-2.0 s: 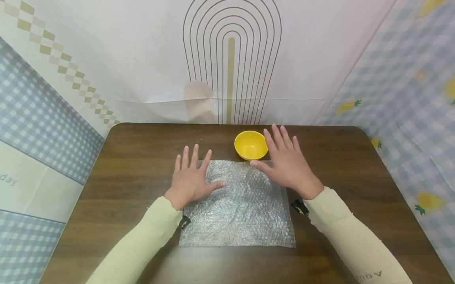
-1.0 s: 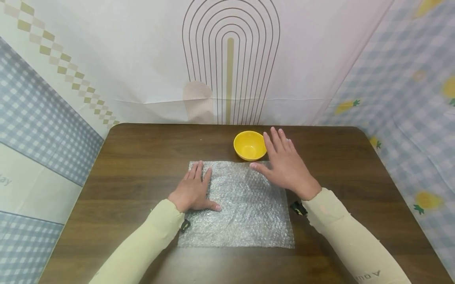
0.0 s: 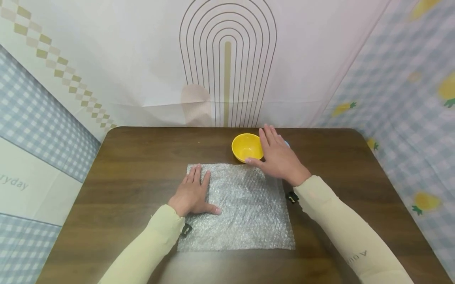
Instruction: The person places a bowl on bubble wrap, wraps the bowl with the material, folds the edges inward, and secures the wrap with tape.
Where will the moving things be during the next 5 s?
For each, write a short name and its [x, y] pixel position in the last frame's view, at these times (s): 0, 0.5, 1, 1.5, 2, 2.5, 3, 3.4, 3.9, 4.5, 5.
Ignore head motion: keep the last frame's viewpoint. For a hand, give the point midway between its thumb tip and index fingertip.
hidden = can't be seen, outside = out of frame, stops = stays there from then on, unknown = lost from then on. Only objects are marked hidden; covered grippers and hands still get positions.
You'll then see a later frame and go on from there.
yellow bowl: [248, 148] [248, 148] [248, 148] [247, 148] [248, 148] [248, 146] [248, 146] [247, 149] [246, 154] [244, 160] [242, 164]
right hand: [255, 144] [251, 143] [248, 147] [246, 149] [248, 149] [248, 148] [248, 148] [248, 149] [246, 154] [244, 160] [242, 164]

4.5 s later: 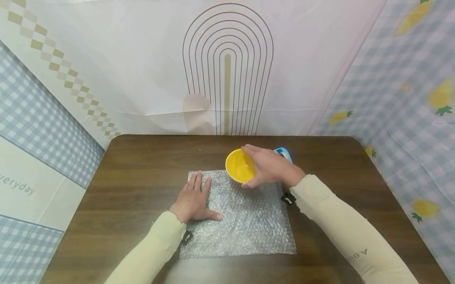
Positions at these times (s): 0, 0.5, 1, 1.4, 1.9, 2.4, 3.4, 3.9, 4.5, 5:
yellow bowl: [243, 166] [241, 170] [239, 174] [238, 178] [237, 180] [236, 183] [237, 188] [237, 190] [237, 194] [237, 195]
right hand: [244, 166] [242, 170] [240, 174] [238, 178] [237, 181] [236, 183] [237, 187] [237, 191] [237, 194] [236, 195]

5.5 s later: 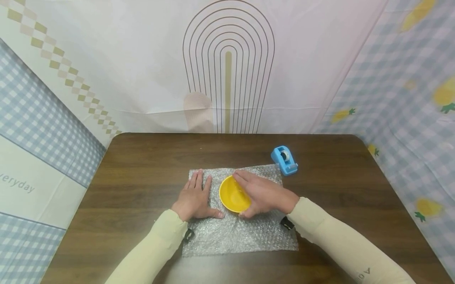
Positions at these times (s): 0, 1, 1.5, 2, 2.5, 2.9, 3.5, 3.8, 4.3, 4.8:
right hand: [238, 195] [240, 196] [243, 197] [248, 200] [256, 203] [261, 207] [264, 218] [264, 222] [267, 228] [266, 230]

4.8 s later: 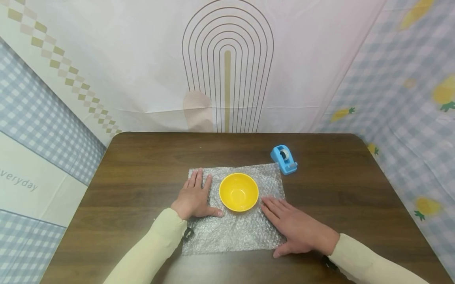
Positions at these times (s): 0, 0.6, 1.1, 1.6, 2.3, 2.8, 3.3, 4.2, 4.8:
right hand: [265, 229] [270, 223] [275, 223] [276, 221] [272, 216] [270, 214] [270, 212] [264, 210] [262, 207]

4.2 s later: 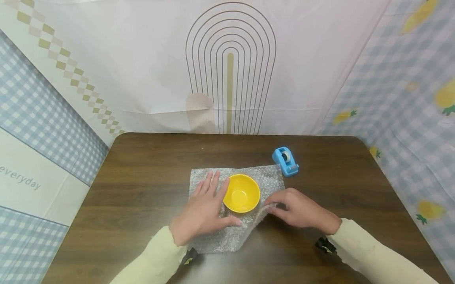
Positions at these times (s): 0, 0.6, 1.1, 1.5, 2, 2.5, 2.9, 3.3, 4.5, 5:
left hand: [237, 200] [258, 208] [267, 206] [268, 198] [258, 189] [249, 184] [244, 183] [241, 181] [236, 179] [234, 179]
right hand: [266, 211] [264, 208] [264, 206] [263, 206] [267, 204] [269, 195] [268, 191] [269, 190] [274, 185] [275, 183]

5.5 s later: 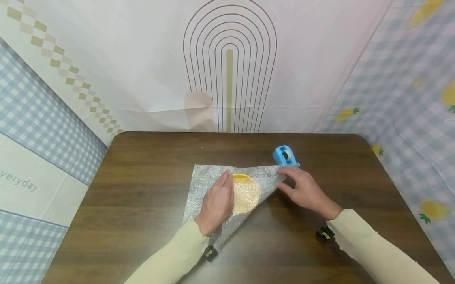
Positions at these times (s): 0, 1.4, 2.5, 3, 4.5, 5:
right hand: [277, 179] [280, 171] [273, 171] [272, 167] [257, 171] [249, 173]

